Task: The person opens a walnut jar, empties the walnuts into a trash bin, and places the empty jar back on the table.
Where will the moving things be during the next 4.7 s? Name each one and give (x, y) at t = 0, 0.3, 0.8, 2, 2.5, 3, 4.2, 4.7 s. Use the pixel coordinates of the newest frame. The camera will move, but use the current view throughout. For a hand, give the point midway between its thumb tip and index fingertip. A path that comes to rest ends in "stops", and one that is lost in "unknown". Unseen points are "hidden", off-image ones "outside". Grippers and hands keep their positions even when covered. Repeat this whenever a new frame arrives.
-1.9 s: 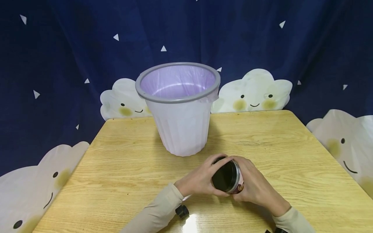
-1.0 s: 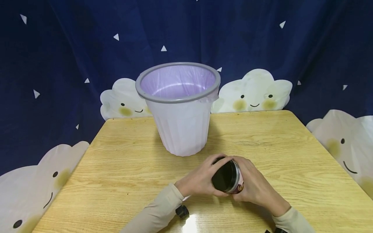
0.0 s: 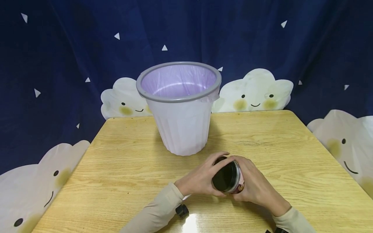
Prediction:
clear plastic walnut jar: (239, 180) (239, 180) (239, 180) (235, 174) (240, 165) (249, 155) (248, 142) (248, 109)
round black jar lid: (224, 174) (224, 174) (225, 174) (214, 170) (197, 177) (196, 183) stops
left hand: (232, 177) (232, 176) (233, 177) (223, 170) (205, 178) (207, 185) (138, 82) (144, 78)
right hand: (232, 176) (232, 175) (232, 176) (236, 173) (242, 165) (250, 156) (248, 142) (248, 110)

